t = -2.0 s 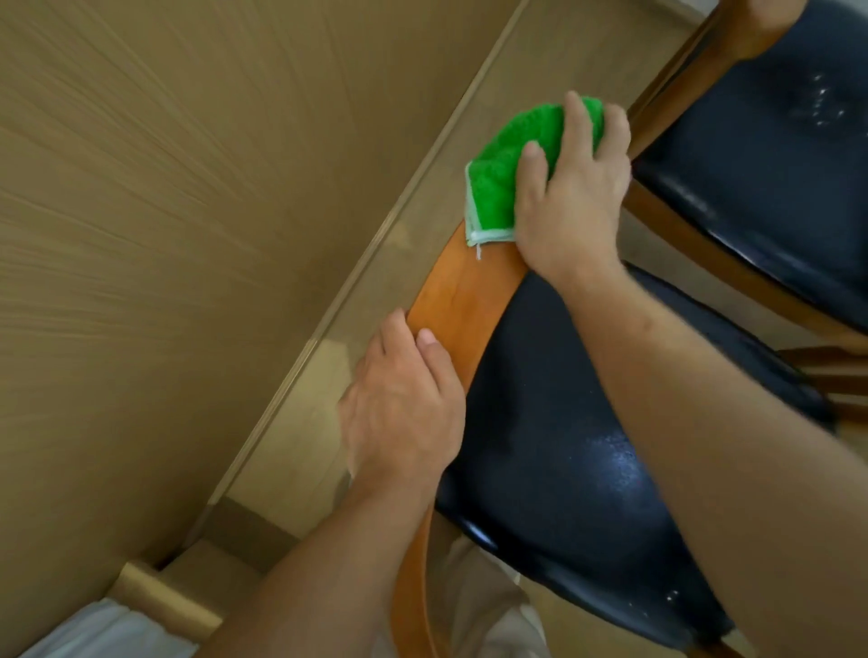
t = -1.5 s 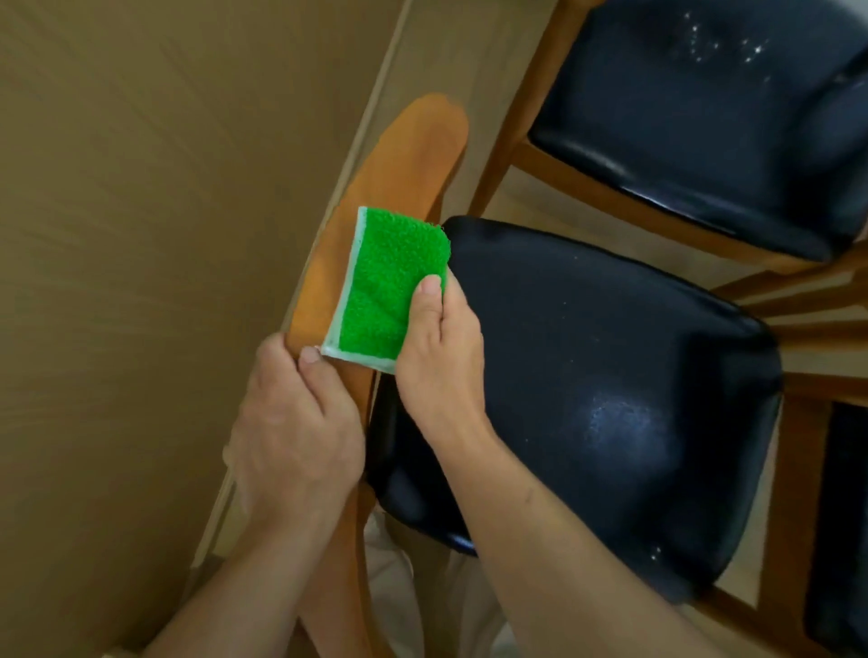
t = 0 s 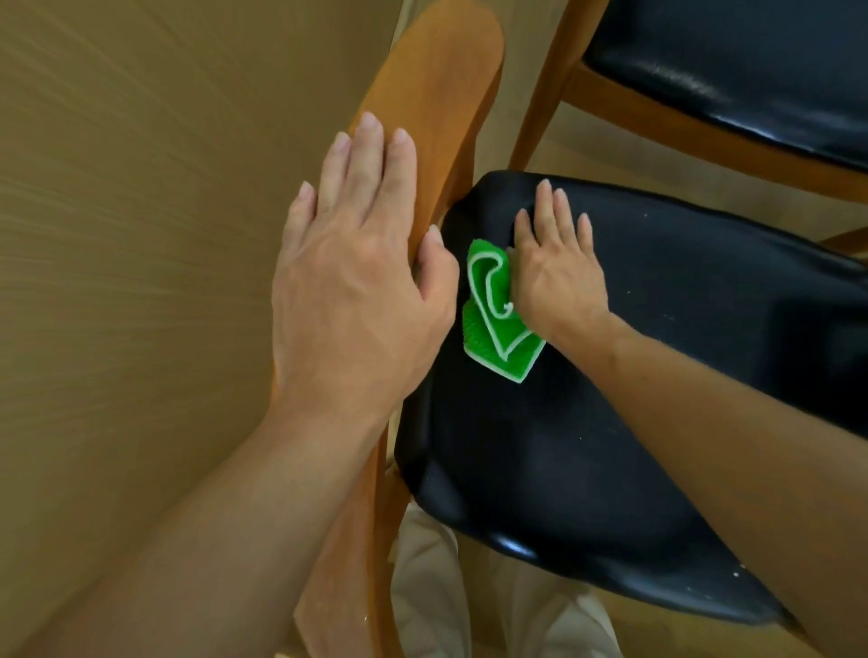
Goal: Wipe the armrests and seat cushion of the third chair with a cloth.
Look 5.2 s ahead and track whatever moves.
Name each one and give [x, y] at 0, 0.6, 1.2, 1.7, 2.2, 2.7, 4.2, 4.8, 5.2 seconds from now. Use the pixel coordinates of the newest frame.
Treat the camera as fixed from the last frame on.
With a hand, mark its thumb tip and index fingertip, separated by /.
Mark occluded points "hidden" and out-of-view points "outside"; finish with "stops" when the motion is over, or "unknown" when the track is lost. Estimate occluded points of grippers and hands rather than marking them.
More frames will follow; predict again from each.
green cleaning cloth with white trim: [502, 312] [487, 335] [546, 314] [602, 254] [456, 426] [568, 262] [544, 489] [713, 341] [591, 499]
left hand: [425, 221]/[381, 119] [425, 222]/[382, 120] [423, 223]/[382, 122] [424, 221]/[383, 119] [427, 226]/[383, 125] [424, 221]/[382, 117] [427, 233]/[427, 123] [514, 420]/[525, 340] [515, 435]/[513, 347]
right hand: [511, 250]/[526, 208] [506, 312]/[487, 279] [516, 329]/[555, 279] [557, 230]/[619, 189] [422, 467]/[407, 404] [529, 251]/[564, 199] [510, 521]/[525, 453] [677, 333]/[725, 291] [562, 505]/[584, 453]

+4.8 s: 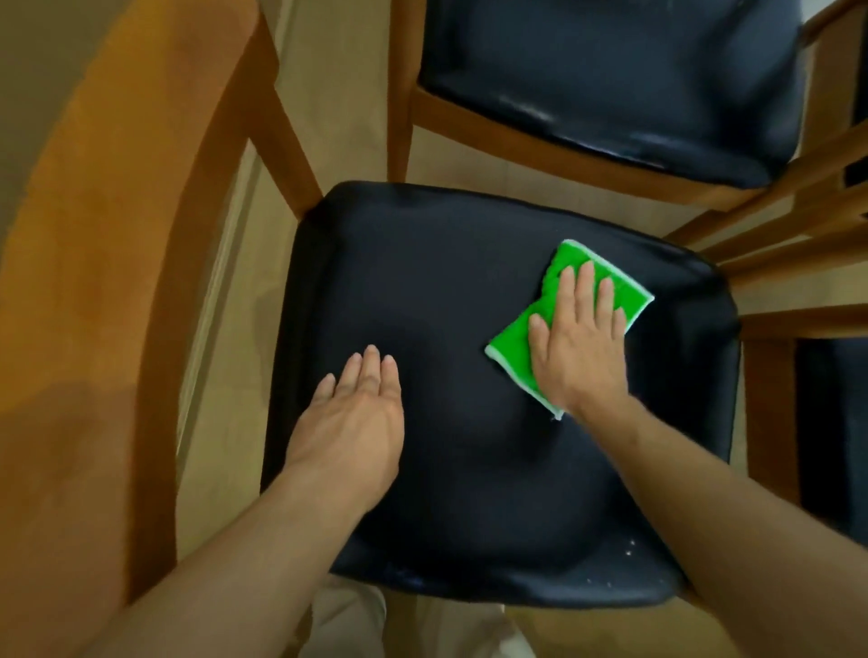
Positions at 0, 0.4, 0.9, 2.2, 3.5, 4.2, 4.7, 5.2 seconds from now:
green cleaning cloth with white trim: [567, 323] [481, 504] [597, 446] [570, 543] [579, 527] [564, 506] [681, 399] [544, 251]
left hand: [383, 429]/[384, 341] [393, 449]/[381, 353] [408, 468]/[378, 355] [413, 469]/[379, 352] [420, 466]/[386, 352] [414, 465]/[381, 352] [414, 460]/[378, 358] [405, 469]/[375, 361]
right hand: [534, 319]/[569, 276] [450, 517]/[471, 456] [557, 433]/[625, 421] [574, 506]/[608, 547] [600, 496]/[646, 531] [534, 477]/[593, 467] [705, 366]/[748, 366] [521, 206]/[554, 186]

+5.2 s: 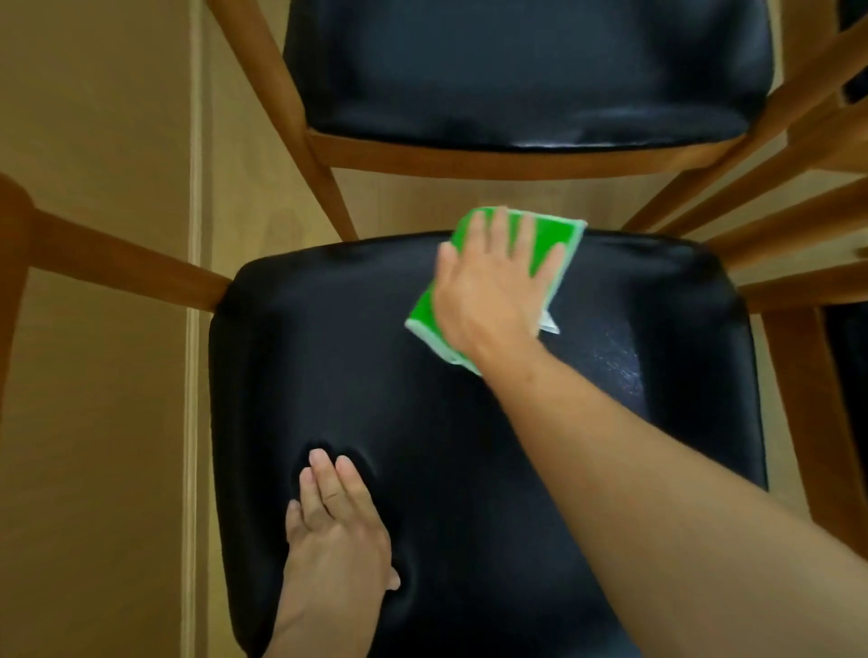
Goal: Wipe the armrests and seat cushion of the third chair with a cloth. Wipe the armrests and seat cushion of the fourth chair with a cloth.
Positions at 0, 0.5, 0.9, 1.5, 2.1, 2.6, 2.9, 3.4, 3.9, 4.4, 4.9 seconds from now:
green cleaning cloth with white trim: [494, 282] [618, 282] [471, 377] outside hidden hidden hidden hidden hidden hidden hidden
left hand: [391, 565]/[326, 459] [391, 555]/[325, 461] [394, 561]/[333, 454] outside/[257, 649] unknown
right hand: [452, 242]/[489, 204] [602, 236]/[621, 236] [431, 378]/[451, 316] outside/[460, 641] unknown

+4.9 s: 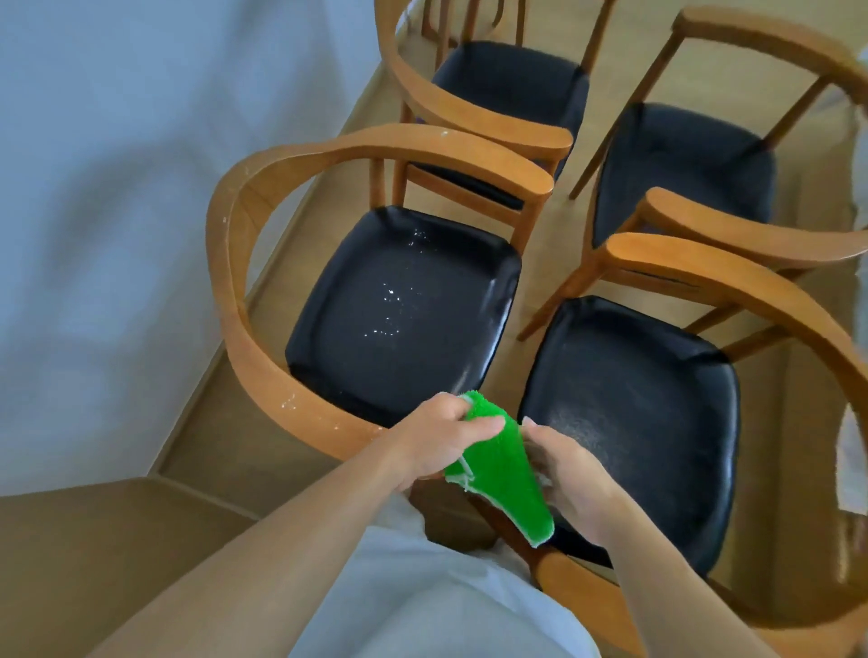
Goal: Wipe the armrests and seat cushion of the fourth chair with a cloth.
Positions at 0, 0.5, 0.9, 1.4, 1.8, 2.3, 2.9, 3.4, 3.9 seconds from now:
green cleaning cloth with white trim: [499, 467] [435, 340] [422, 367] [362, 320] [406, 355] [481, 447] [411, 437] [338, 420] [429, 441]
left hand: [504, 420]/[506, 439] [443, 336]/[436, 357] [409, 309]/[381, 349] [329, 262]/[334, 278] [368, 300]/[364, 310] [468, 398]/[469, 404] [390, 402]/[398, 396] [335, 365]/[335, 375] [320, 378]/[322, 387]
right hand: [515, 425]/[490, 438] [465, 384]/[472, 357] [473, 383]/[463, 359] [419, 351]/[432, 322] [467, 400]/[484, 388] [495, 516]/[499, 492] [422, 441]/[458, 442] [324, 411]/[361, 416] [423, 431]/[464, 440]

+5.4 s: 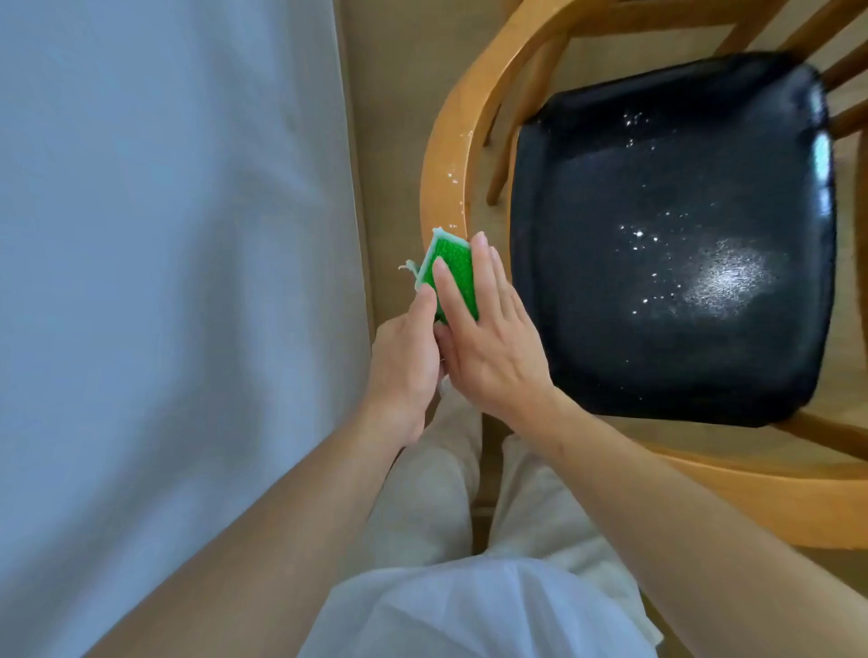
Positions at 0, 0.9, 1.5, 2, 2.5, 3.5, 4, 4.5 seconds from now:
green cleaning cloth with white trim: [450, 275] [444, 201] [455, 176] [489, 132] [485, 131] outside outside outside
left hand: [431, 281]/[469, 290] [468, 200]/[443, 192] [429, 113]/[473, 156] [499, 70]/[493, 91] [505, 91]/[482, 70] outside outside [674, 3]/outside
right hand: [441, 319]/[443, 263] [499, 219]/[472, 231] [493, 169]/[470, 150] [638, 91]/[653, 57] outside outside outside outside

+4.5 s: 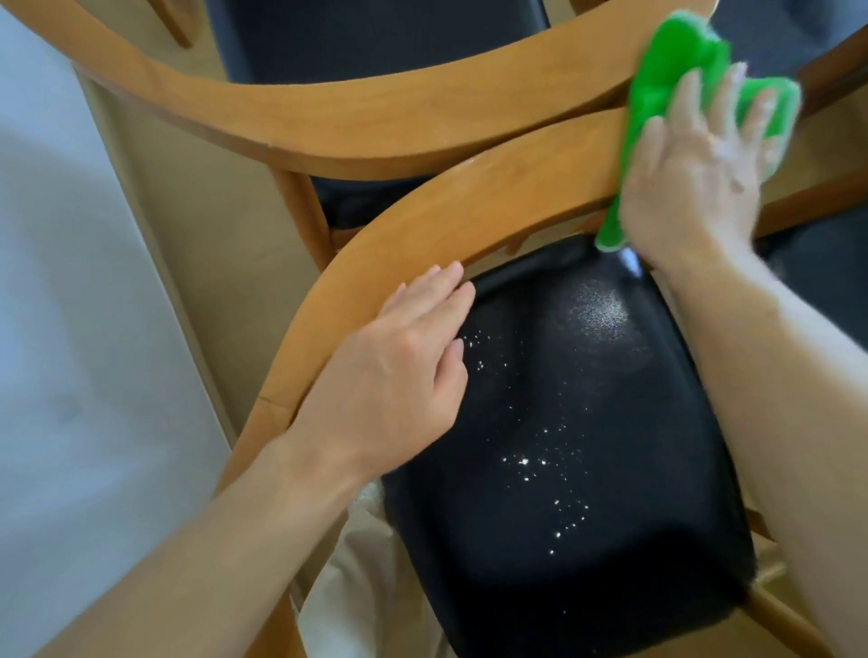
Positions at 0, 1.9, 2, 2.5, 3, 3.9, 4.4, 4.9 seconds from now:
green cleaning cloth with white trim: [689, 125] [638, 262] [561, 332] [467, 359] [583, 274] [457, 346] [428, 434] [590, 358]
left hand: [453, 345]/[466, 282] [414, 314]/[406, 215] [410, 299]/[413, 207] [422, 284]/[425, 204] stops
right hand: [658, 118]/[702, 69] [673, 283]/[681, 257] [573, 323]/[583, 298] [431, 390]/[434, 350] [558, 263]/[576, 237] [428, 360]/[433, 320] [410, 477]/[404, 427] [561, 365]/[582, 331]

